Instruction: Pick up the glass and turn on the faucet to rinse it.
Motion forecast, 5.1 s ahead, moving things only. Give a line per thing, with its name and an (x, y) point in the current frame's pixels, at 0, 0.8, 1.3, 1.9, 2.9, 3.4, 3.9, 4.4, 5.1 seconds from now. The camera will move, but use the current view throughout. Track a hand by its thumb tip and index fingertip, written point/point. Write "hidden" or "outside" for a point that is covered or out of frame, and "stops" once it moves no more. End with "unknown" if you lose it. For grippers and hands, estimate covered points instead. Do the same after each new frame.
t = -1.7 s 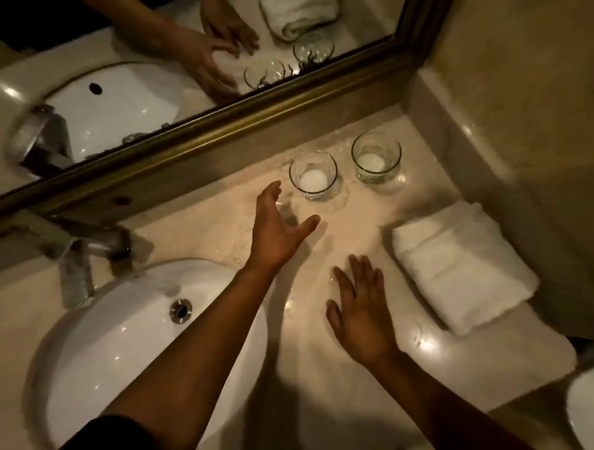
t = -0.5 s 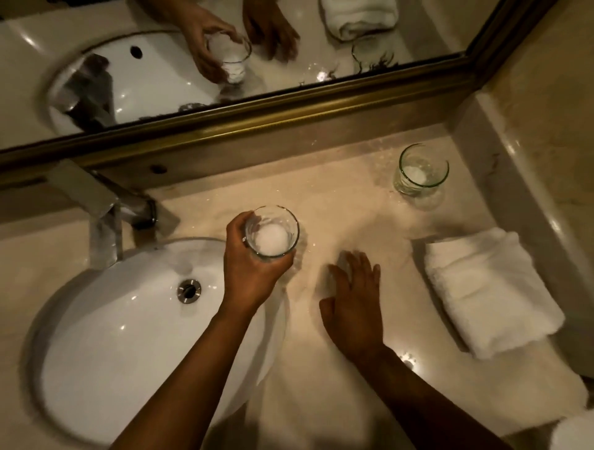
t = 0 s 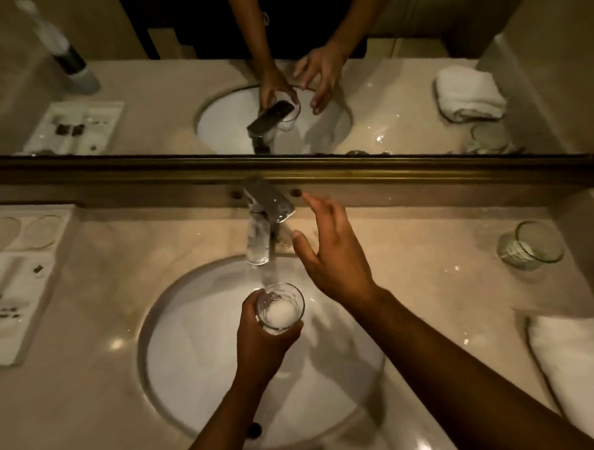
clear drinking glass: (280, 308) (239, 275) (240, 280) (245, 276) (252, 280) (256, 283) (255, 281) (256, 293) (266, 279)
chrome faucet lever handle: (269, 199) (259, 190) (261, 190) stops
left hand: (301, 328)/(268, 292) (262, 292)/(231, 259) (263, 298)/(233, 263) (261, 302)/(249, 254) (245, 270)/(263, 269) (254, 264)/(263, 273) (247, 269)/(264, 271) (257, 275)/(271, 281) (269, 264)/(271, 270)
right hand: (291, 231)/(303, 192) (262, 206)/(253, 172) (250, 203)/(264, 163) (262, 300)/(253, 294) (239, 308)/(244, 299) (245, 305)/(244, 295) (242, 276)/(244, 281) (253, 278)/(252, 290) (275, 269)/(261, 273)

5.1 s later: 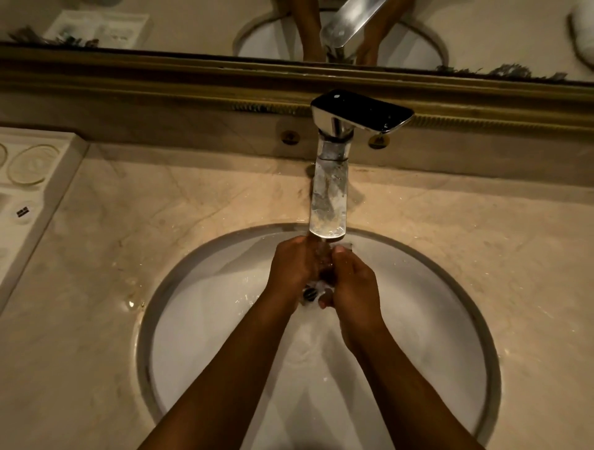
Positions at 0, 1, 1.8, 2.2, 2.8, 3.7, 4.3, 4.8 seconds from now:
clear drinking glass: (327, 261) (319, 260) (318, 264) (303, 275) (329, 260) (319, 263) (326, 264) (320, 271)
left hand: (327, 240)/(330, 249) (304, 246)/(311, 248) (298, 237)/(307, 245) (312, 255)/(322, 276) (311, 243)/(327, 246) (303, 253)/(319, 249) (319, 248)/(330, 261) (317, 245)/(341, 255)
right hand: (340, 247)/(318, 251) (285, 287)/(277, 258) (296, 264)/(283, 251) (297, 307)/(287, 298) (309, 258)/(304, 254) (315, 248)/(306, 261) (320, 244)/(309, 267) (352, 240)/(323, 257)

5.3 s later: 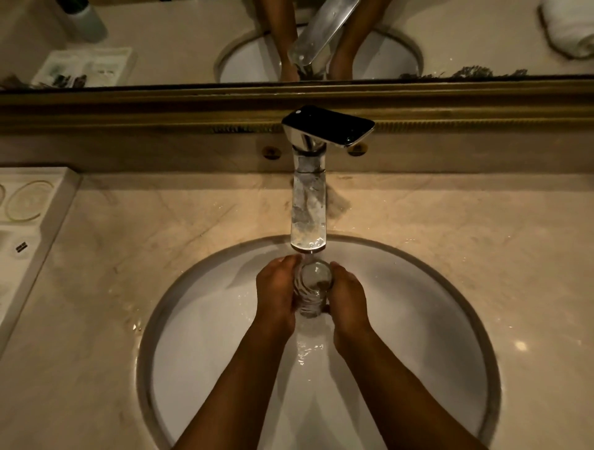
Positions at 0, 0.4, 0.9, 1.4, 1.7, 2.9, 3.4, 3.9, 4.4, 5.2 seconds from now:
clear drinking glass: (313, 287) (305, 289) (311, 278) (318, 278) (305, 289) (300, 279) (299, 278) (307, 278) (299, 271) (311, 285)
left hand: (306, 261)/(308, 263) (296, 275)/(295, 274) (289, 267)/(298, 262) (316, 276)/(326, 264) (297, 283)/(313, 263) (299, 254)/(316, 263) (296, 254)/(306, 255) (295, 255)/(301, 284) (282, 259)/(294, 269) (293, 270)/(312, 269)
right hand: (330, 262)/(314, 265) (314, 253)/(301, 254) (298, 266)/(314, 256) (330, 271)/(309, 275) (332, 270)/(323, 263) (296, 307)/(284, 295) (298, 257)/(290, 277) (283, 292)/(280, 290) (281, 274)/(275, 292) (289, 304)/(323, 253)

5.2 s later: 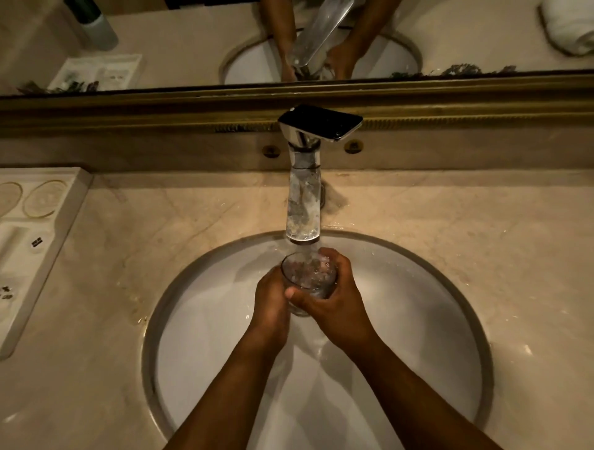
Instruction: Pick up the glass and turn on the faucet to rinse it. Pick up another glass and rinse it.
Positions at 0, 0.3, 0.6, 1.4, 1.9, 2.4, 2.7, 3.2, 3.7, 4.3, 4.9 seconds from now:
clear drinking glass: (309, 278) (307, 290) (317, 312) (404, 287) (519, 208) (547, 203) stops
green-tinted drinking glass: hidden hidden outside outside outside outside outside (550, 261) (341, 281) (314, 277) (311, 274)
left hand: (292, 264)/(310, 264) (290, 272)/(312, 267) (311, 287)/(334, 294) (449, 309)/(396, 257) (585, 235)/(520, 176) outside/(550, 168) outside/(532, 165) (479, 237)/(486, 265) (356, 261)/(376, 264) (298, 254)/(316, 262) (296, 245)/(319, 257)
right hand: (286, 295)/(320, 247) (284, 296)/(316, 258) (307, 286)/(309, 304) (434, 304)/(440, 258) outside outside outside outside (360, 312)/(386, 249) (311, 311)/(292, 280) (305, 297)/(283, 274)

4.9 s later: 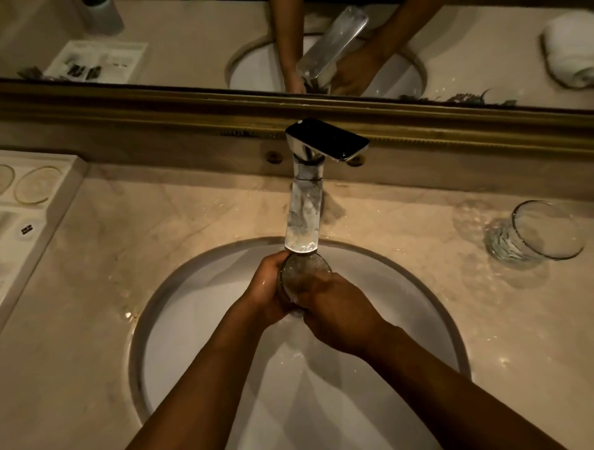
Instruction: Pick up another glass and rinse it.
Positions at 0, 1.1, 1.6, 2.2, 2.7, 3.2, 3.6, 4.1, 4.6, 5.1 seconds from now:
green-tinted drinking glass: (303, 279) (309, 274) (304, 282) (294, 288) (297, 287) (299, 273) (305, 270) (291, 271) (300, 279) (296, 275)
left hand: (292, 252)/(314, 266) (297, 254)/(317, 260) (298, 259)/(312, 291) (293, 267)/(310, 264) (299, 260)/(308, 282) (287, 261)/(306, 258) (290, 255)/(303, 261) (286, 249)/(301, 285) (308, 266)/(302, 265) (297, 249)/(311, 256)
right hand: (298, 304)/(278, 281) (293, 297)/(282, 288) (293, 313)/(291, 296) (295, 259)/(292, 270) (281, 319)/(283, 311) (297, 254)/(291, 275) (273, 269)/(278, 262) (274, 290)/(280, 289) (320, 257)/(297, 273) (316, 250)/(298, 264)

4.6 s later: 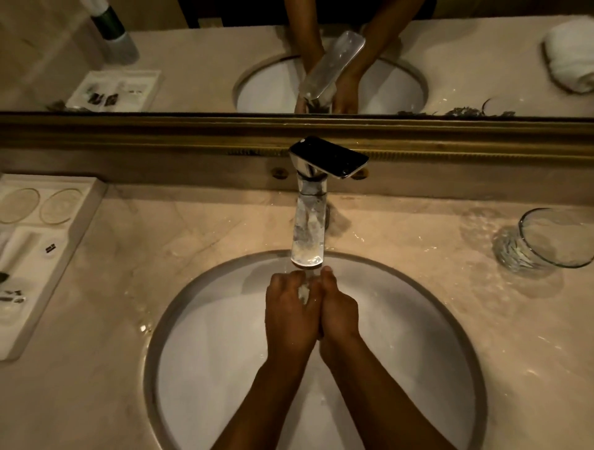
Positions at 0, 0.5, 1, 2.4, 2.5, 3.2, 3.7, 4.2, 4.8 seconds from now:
green-tinted drinking glass: (308, 292) (303, 289) (318, 285) (307, 292) (307, 294) (306, 297) (298, 302) (309, 291) (314, 303)
left hand: (315, 279)/(309, 278) (303, 262)/(318, 269) (303, 264)/(311, 258) (294, 277)/(304, 287) (300, 277)/(315, 288) (297, 276)/(304, 282) (305, 257)/(323, 297) (295, 275)/(310, 273) (310, 291)/(316, 291)
right hand: (326, 270)/(304, 286) (322, 263)/(305, 277) (331, 270)/(310, 280) (292, 324)/(280, 312) (299, 325)/(285, 312) (313, 263)/(305, 296) (294, 278)/(299, 304) (285, 301)/(312, 262) (290, 334)/(310, 273)

